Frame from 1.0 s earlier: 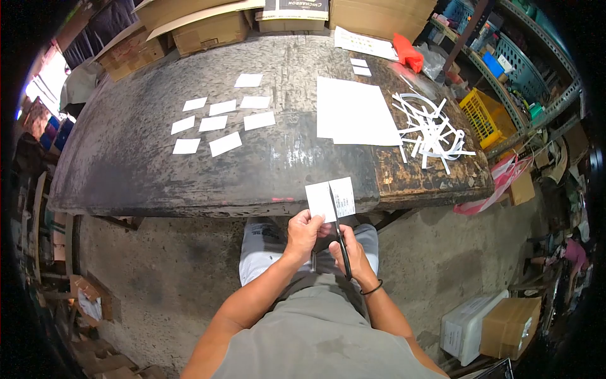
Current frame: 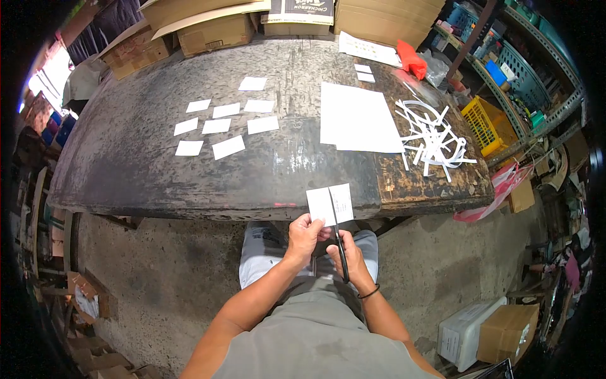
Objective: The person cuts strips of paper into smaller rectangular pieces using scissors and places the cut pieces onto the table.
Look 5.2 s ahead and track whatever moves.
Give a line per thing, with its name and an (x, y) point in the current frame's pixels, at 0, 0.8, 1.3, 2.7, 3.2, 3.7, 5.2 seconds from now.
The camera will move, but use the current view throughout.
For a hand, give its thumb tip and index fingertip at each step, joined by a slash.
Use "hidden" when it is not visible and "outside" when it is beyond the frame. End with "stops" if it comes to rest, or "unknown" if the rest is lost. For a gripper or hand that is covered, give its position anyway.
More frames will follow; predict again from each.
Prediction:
black scissors: (340, 243) (364, 231) (396, 186) (394, 170) (397, 173) (398, 171) hidden
small white paper label: (320, 207) (328, 200) (315, 184) (266, 152) (266, 152) (266, 152) hidden
small white paper label: (342, 203) (345, 199) (320, 189) (198, 174) stops
left hand: (322, 217)/(324, 219) (334, 215)/(339, 210) (305, 195)/(300, 195) (189, 173)/(187, 165) outside unknown
right hand: (328, 247)/(338, 233) (380, 229)/(355, 221) (391, 189)/(387, 178) (402, 164)/(387, 161) (404, 164)/(390, 159) (390, 153)/(376, 156) (387, 172)/(383, 166)

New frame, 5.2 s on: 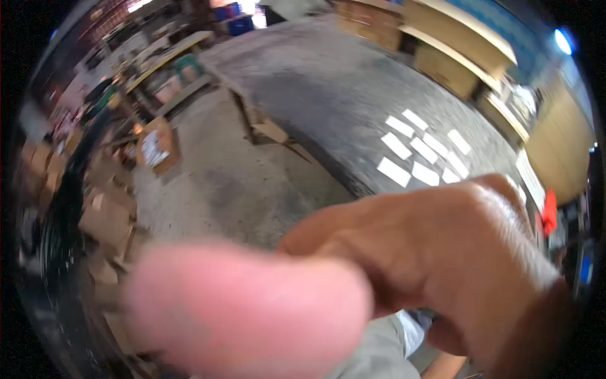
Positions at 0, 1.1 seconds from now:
right hand: (492, 284)/(492, 278) (514, 306)/(510, 302)

